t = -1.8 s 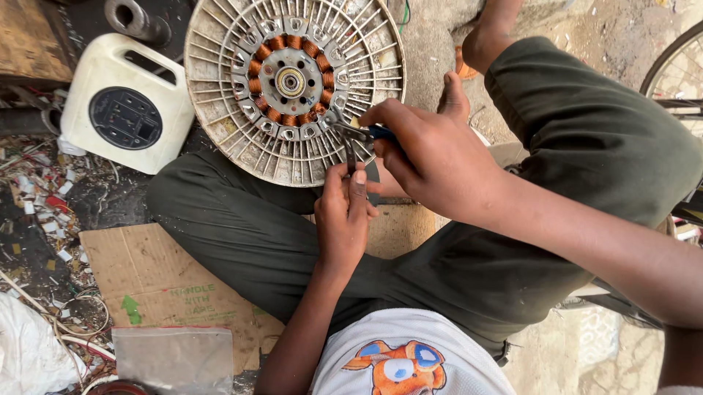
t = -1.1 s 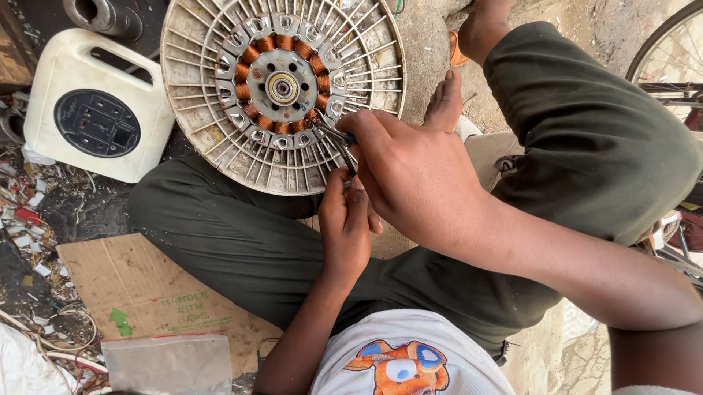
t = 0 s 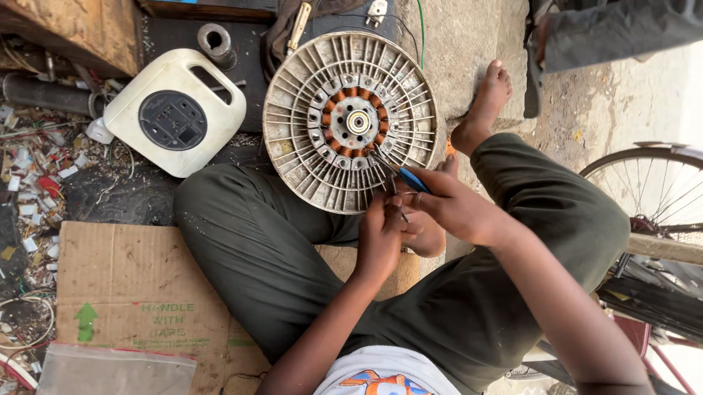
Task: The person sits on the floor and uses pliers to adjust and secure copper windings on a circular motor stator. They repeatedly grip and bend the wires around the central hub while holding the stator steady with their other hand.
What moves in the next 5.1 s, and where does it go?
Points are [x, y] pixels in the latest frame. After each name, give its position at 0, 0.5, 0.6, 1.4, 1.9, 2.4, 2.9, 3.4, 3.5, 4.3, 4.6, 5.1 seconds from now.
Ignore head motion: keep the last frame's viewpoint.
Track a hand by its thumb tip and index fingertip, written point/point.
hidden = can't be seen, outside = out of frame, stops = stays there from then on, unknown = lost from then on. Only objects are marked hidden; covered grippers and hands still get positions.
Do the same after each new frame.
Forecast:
round white fan housing with copper-wound stator: [354, 122] [354, 122] [354, 122] [364, 135] [349, 124] [361, 124] [364, 128] [363, 121] [368, 126] [354, 127] stops
blue-handled pliers: [395, 178] [395, 176] [396, 177] [405, 183] [408, 184] [396, 179] [399, 182] [399, 173] [402, 180] [400, 172] [397, 173] [385, 184]
left hand: [397, 199]/[407, 198] [399, 199]/[412, 199] [399, 199]/[411, 197] [342, 70]/[336, 56] [233, 72]/[254, 64] [338, 104]/[313, 66] [356, 102]/[330, 79] [354, 100]/[330, 81] [354, 101]/[330, 82] [373, 152]/[365, 144] [359, 153]/[367, 145] [358, 155]/[369, 148]
right hand: [408, 200]/[397, 183] [402, 195]/[395, 183] [406, 192]/[396, 181] [416, 191]/[405, 190] [396, 192]/[410, 195] [390, 193]/[398, 202] [389, 187]/[392, 210] [386, 185]/[405, 208] [388, 189]/[402, 212] [397, 184]/[398, 195] [396, 184]/[402, 199] [393, 199]/[398, 214]

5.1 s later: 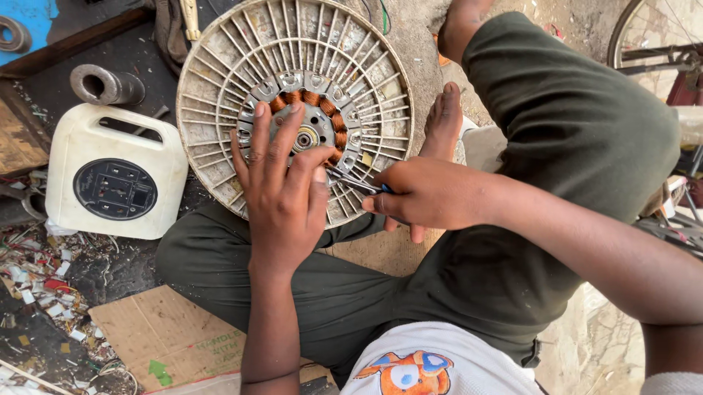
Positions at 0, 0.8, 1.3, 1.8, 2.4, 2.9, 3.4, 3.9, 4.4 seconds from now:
round white fan housing with copper-wound stator: [302, 129] [299, 134] [310, 129] [339, 132] [284, 106] [278, 112] [280, 124] [285, 113] [300, 103]
blue-handled pliers: [358, 184] [356, 195] [364, 186] [388, 177] [371, 132] [380, 139] [378, 152] [375, 147] [368, 141]
left hand: [314, 165]/[324, 153] [309, 171]/[325, 152] [284, 159]/[292, 139] [299, 36]/[262, 17] [250, 52]/[196, 33] [240, 49]/[171, 36] [234, 54]/[169, 46] [226, 37]/[160, 29] [222, 61]/[183, 47]
right hand: [371, 204]/[383, 212] [365, 208]/[367, 200] [371, 200]/[361, 179] [394, 180]/[391, 173] [379, 150]/[374, 130] [382, 149]/[384, 133] [365, 155]/[371, 144] [364, 156]/[377, 150] [361, 149]/[374, 140]

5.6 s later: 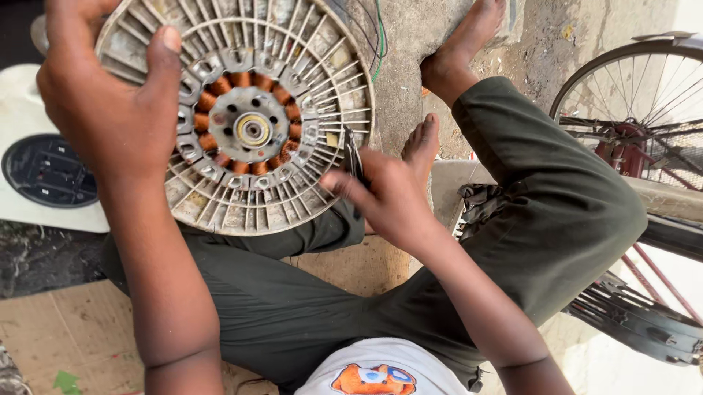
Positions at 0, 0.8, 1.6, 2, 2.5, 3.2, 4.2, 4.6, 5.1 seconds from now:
round white fan housing with copper-wound stator: [248, 123] [243, 140] stops
blue-handled pliers: [353, 160] [352, 200] [378, 253] [384, 293] [391, 336] [372, 347] stops
left hand: [163, 58]/[131, 31] [168, 93]/[155, 78] [342, 271]/[359, 278] [336, 269]/[357, 305] [338, 325]/[364, 332] [384, 350]/[389, 312] [395, 378]/[399, 330] stops
right hand: [327, 183]/[355, 182] [357, 218]/[340, 192] [413, 283]/[402, 258] [438, 345]/[421, 323] outside/[439, 360] [402, 374]/[400, 353] [414, 338]/[401, 325] [398, 357]/[386, 338] [400, 357]/[389, 342]

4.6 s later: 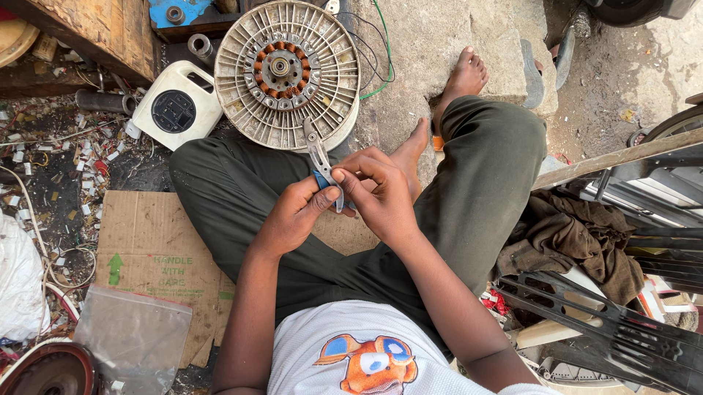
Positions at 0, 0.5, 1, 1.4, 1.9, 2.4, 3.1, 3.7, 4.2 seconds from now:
blue-handled pliers: [321, 162] [322, 162] [321, 159] [327, 154] [330, 155] [314, 129] [323, 134] [321, 130] [310, 114]
left hand: [334, 190]/[351, 187] [332, 191]/[350, 189] [331, 190]/[346, 188] [319, 183]/[333, 186] [318, 180]/[329, 194] [309, 151]/[315, 156] [335, 171]/[318, 147] [270, 111]/[273, 112] [309, 131]/[298, 131]
right hand: [336, 177]/[335, 175] [337, 174]/[336, 177] [335, 173]/[333, 177] [366, 153]/[364, 158] [373, 146]/[370, 152] [326, 149]/[335, 142] [319, 143]/[317, 160] [319, 137]/[318, 149] [325, 104]/[335, 119]

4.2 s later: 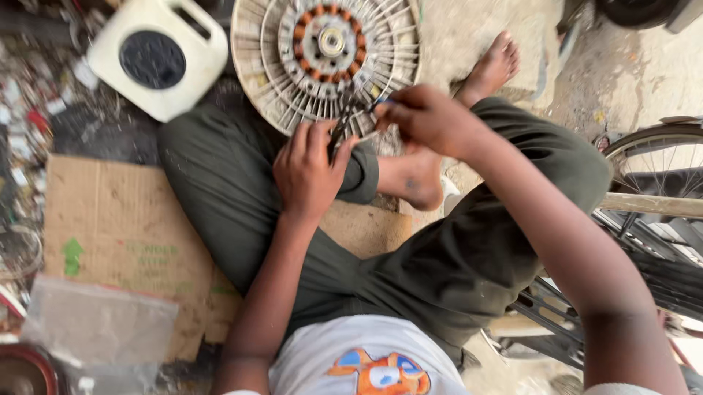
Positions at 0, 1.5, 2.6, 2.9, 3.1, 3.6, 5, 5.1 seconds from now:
round white fan housing with copper-wound stator: [328, 45] [328, 45] [328, 45] [343, 58] [341, 65] [337, 61] [338, 53] [337, 51]
blue-handled pliers: [354, 112] [364, 107] [372, 115] [376, 96] [366, 94] [360, 91] [382, 91] [383, 101]
left hand: [349, 136]/[332, 129] [363, 134]/[353, 137] [315, 7]/outside [350, 14]/outside [342, 21]/outside [337, 22]/outside [340, 8]/outside [338, 6]/outside
right hand: [382, 109]/[384, 125] [371, 109]/[383, 115] [381, 130]/[369, 115] [389, 123]/[392, 112] [378, 106]/[391, 103] [370, 105]/[380, 109] [390, 86]/[404, 81] [392, 94]/[403, 92]

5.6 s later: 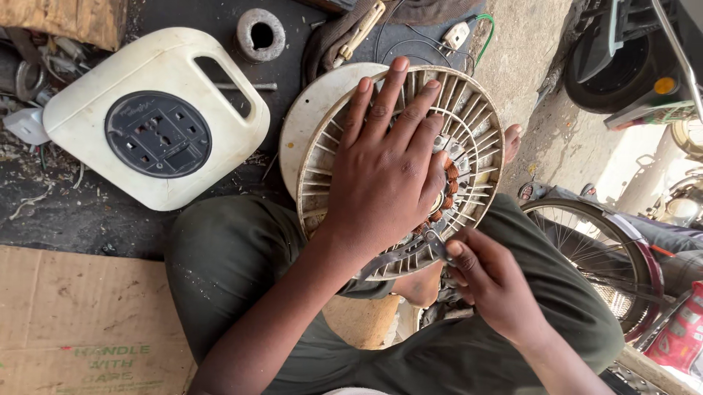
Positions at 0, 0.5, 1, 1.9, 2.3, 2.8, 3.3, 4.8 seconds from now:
blue-handled pliers: [432, 246] [437, 247] [434, 233] [428, 244] [427, 246] [436, 243] [431, 239] [488, 251]
left hand: [442, 150]/[429, 123] [443, 149]/[429, 127] [441, 148]/[425, 129] [435, 146]/[421, 123] [434, 145]/[420, 123] [435, 145]/[420, 126] [429, 148]/[419, 128] [489, 273]/[468, 268]
right hand: [449, 245]/[451, 261] [451, 242]/[470, 243] [453, 223]/[481, 226] [427, 248]/[439, 246] [408, 257]/[407, 246] [419, 254]/[438, 257] [427, 252]/[420, 262] [480, 272]/[477, 253]

